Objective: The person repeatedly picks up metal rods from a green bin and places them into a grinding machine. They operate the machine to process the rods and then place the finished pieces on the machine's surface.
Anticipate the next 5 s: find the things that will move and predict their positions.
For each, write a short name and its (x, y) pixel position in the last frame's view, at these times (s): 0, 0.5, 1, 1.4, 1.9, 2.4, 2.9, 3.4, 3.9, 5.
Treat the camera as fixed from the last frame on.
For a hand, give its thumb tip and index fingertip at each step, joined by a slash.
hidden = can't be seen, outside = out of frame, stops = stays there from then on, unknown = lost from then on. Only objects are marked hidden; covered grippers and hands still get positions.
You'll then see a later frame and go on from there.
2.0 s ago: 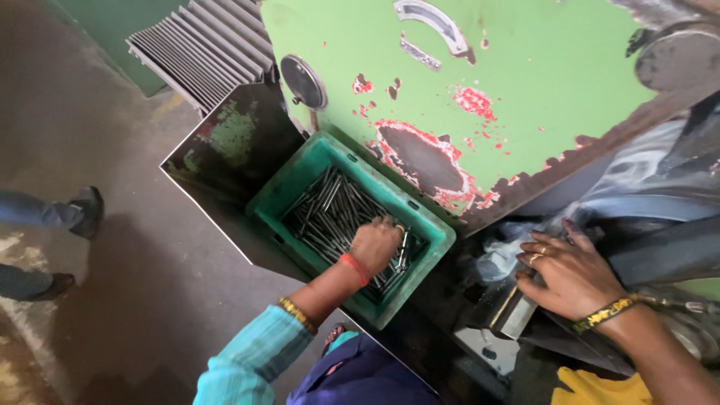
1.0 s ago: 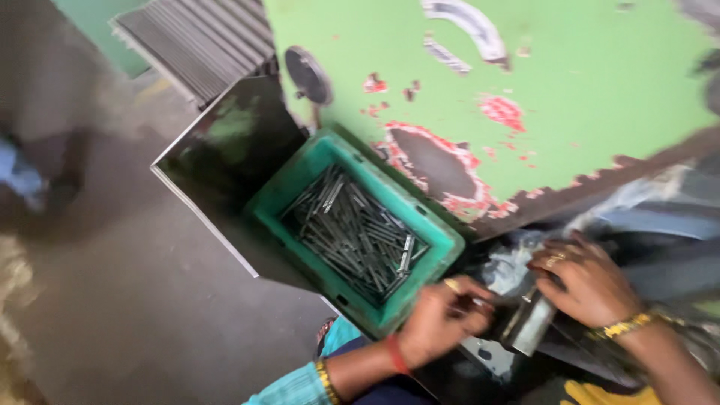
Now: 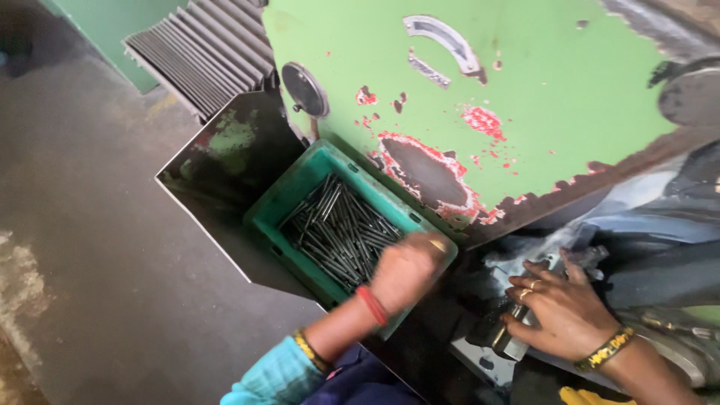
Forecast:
small bunch of steel rods: hidden hidden hidden (391, 227) (403, 243) (432, 268) (482, 294) (469, 256) (465, 269) (458, 253)
left hand: (432, 264)/(440, 251) (379, 253)/(383, 235) (370, 240)/(380, 226) (390, 234)/(390, 226) (407, 251)/(412, 257) (442, 282)/(444, 273) (500, 316)/(493, 309) (474, 260)/(483, 262) (467, 275)/(469, 276) (459, 272)/(465, 258)
right hand: (510, 324)/(512, 287) (507, 310)/(509, 280) (510, 289)/(515, 270) (517, 286)/(520, 268) (523, 279)/(521, 266) (524, 283)/(521, 271) (526, 274)/(516, 264) (501, 316)/(519, 275) (520, 289)/(509, 287) (515, 280)/(509, 268)

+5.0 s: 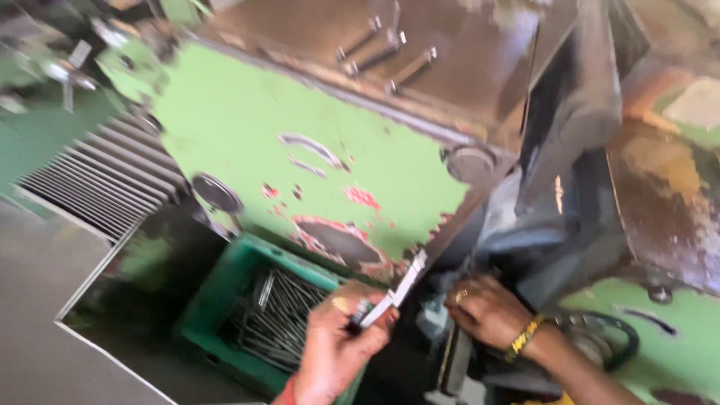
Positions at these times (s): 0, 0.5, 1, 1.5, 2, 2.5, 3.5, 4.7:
small bunch of steel rods: (380, 307) outside outside (419, 330) (427, 319) (427, 339) hidden (444, 342)
left hand: (386, 325)/(386, 310) (327, 24)/(310, 7) (410, 2)/(413, 35) (436, 336)/(435, 334) (447, 329)/(437, 321) (435, 349)/(425, 332) (417, 317)/(424, 289) (455, 348)/(446, 338)
right hand: (455, 314)/(447, 304) (447, 303)/(445, 296) (447, 300)/(443, 294) (457, 304)/(444, 298) (465, 307)/(449, 296) (463, 302)/(449, 296) (448, 352)/(446, 314) (459, 316)/(459, 306)

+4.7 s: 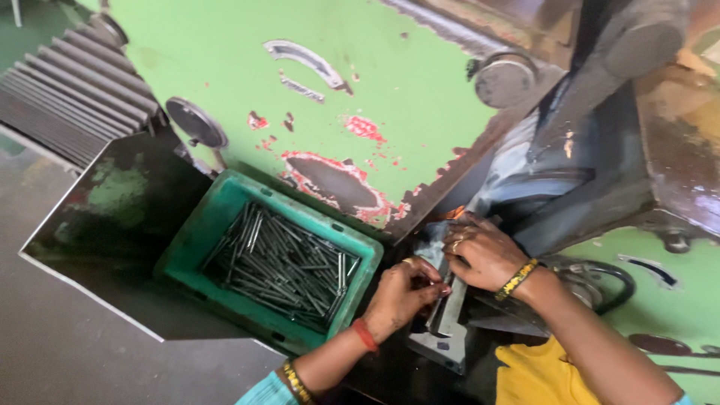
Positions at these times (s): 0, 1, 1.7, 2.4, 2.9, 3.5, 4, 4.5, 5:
steel rod: hidden hidden hidden hidden hidden hidden hidden (421, 302) (450, 298)
left hand: (444, 291)/(435, 282) (403, 269)/(403, 256) (334, 251)/(336, 250) (431, 308)/(428, 291) (414, 302)/(417, 250) (334, 278)/(333, 279) (323, 278)/(321, 266) (419, 294)/(428, 276) (458, 292)/(448, 285)
right hand: (451, 262)/(450, 253) (449, 288)/(445, 255) (445, 262)/(444, 242) (438, 241)/(431, 234) (437, 259)/(429, 237) (462, 287)/(453, 255) (462, 281)/(455, 261) (453, 272)/(448, 261) (458, 257)/(448, 248)

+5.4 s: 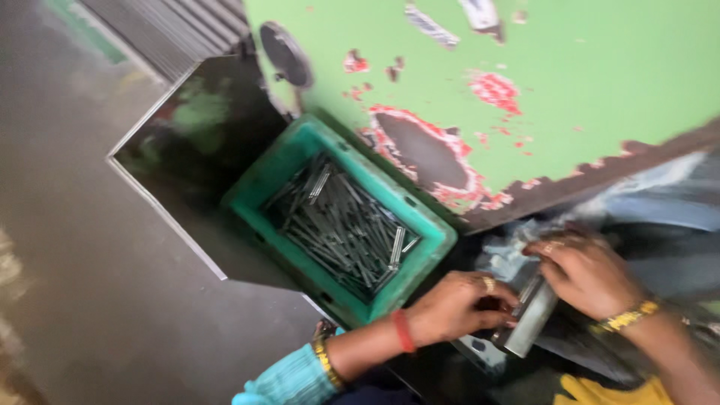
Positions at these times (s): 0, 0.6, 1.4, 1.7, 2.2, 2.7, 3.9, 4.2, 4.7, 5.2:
steel rod: hidden hidden hidden (432, 247) (518, 302) hidden hidden hidden hidden hidden
steel rod: hidden hidden hidden hidden hidden hidden hidden (455, 253) (504, 305) hidden
left hand: (511, 325)/(513, 305) (380, 231)/(384, 229) (386, 247)/(383, 249) (420, 259)/(421, 244) (502, 327)/(513, 306) (493, 310)/(536, 285) (385, 215)/(394, 207) (423, 256)/(430, 243) (494, 330)/(498, 303) (504, 320)/(518, 279)
right hand: (538, 267)/(525, 248) (515, 303)/(515, 267) (528, 280)/(524, 261) (531, 280)/(525, 260) (544, 259)/(531, 245) (521, 305)/(516, 259) (527, 275)/(523, 251) (532, 271)/(525, 254) (538, 254)/(529, 243) (525, 299)/(515, 254)

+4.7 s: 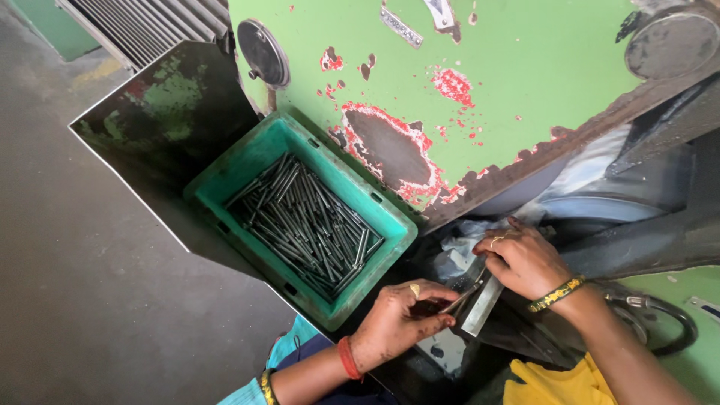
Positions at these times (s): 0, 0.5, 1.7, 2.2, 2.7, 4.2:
left hand: (449, 325)/(453, 299) (458, 315)/(471, 276) (349, 245)/(352, 225) (450, 311)/(449, 298) (452, 315)/(467, 302) (361, 238)/(362, 238)
right hand: (488, 258)/(481, 249) (477, 300)/(468, 259) (482, 275)/(479, 255) (488, 264)/(479, 250) (486, 260)/(476, 246) (480, 282)/(477, 255)

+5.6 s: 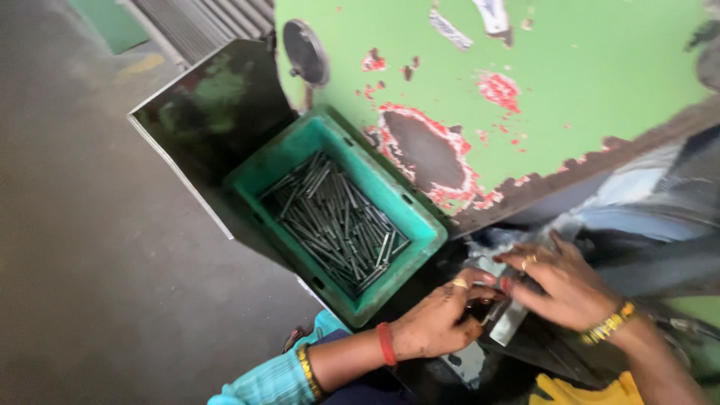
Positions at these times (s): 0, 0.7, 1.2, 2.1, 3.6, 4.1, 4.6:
handful of steel rods: hidden hidden hidden hidden (379, 230) (395, 272) (396, 277)
left hand: (470, 321)/(485, 280) (403, 212)/(378, 177) (360, 181)/(316, 152) (334, 163)/(331, 159) (392, 232)/(389, 229) (398, 268)/(427, 239) (385, 243)/(429, 251)
right hand: (511, 286)/(501, 257) (504, 295)/(506, 260) (504, 295)/(503, 259) (494, 298)/(498, 265) (487, 293)/(489, 268) (488, 282)/(479, 246) (425, 252)/(419, 237)

